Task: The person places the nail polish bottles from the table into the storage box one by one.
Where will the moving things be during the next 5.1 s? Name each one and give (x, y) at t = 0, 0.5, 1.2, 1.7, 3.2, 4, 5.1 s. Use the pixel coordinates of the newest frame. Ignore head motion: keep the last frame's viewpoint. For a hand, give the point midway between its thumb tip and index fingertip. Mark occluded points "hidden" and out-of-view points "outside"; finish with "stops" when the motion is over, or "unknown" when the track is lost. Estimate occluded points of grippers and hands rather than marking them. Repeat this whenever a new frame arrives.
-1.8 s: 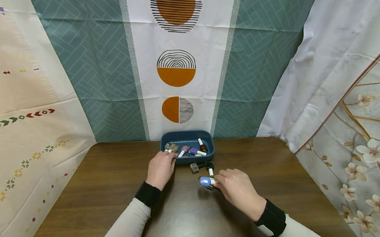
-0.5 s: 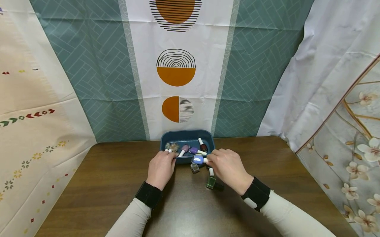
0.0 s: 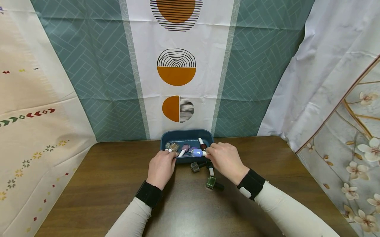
right hand: (205, 156) (206, 151) (202, 148) (200, 151) stops

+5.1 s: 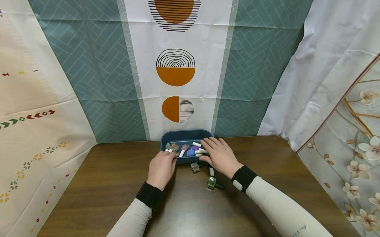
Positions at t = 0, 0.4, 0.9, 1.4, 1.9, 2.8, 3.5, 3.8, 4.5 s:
right hand: (199, 150) (200, 154) (202, 159) (204, 166) (207, 169) (211, 178) (215, 183) (216, 186) (218, 187)

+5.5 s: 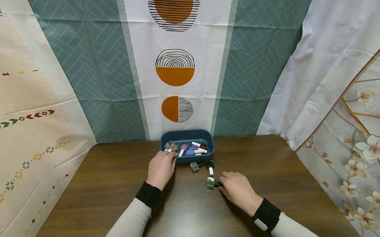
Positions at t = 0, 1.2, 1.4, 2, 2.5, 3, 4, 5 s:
green nail polish bottle with black cap: (213, 183) (213, 183) (212, 183) (210, 175) (207, 168) (205, 162) (201, 148) (197, 144)
right hand: (218, 186) (218, 185) (218, 185) (217, 178) (214, 171) (212, 165) (207, 151) (204, 148)

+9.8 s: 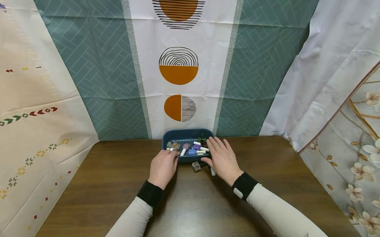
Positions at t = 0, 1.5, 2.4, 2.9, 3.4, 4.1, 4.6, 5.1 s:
right hand: (203, 150) (207, 168) (212, 173) (211, 174) (213, 173) (217, 173) (218, 173) (220, 175)

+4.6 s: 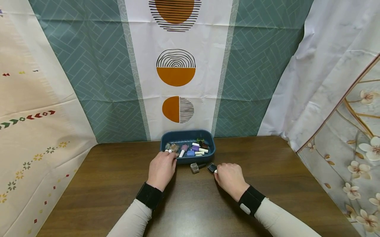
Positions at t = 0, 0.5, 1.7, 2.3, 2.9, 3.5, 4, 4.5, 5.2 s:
black nail polish bottle with white cap: (213, 169) (214, 171) (212, 170) (210, 166) (205, 155) (202, 147) (201, 145) (198, 145) (197, 146)
right hand: (217, 174) (218, 176) (217, 175) (215, 172) (210, 160) (207, 152) (205, 150) (203, 149) (201, 149)

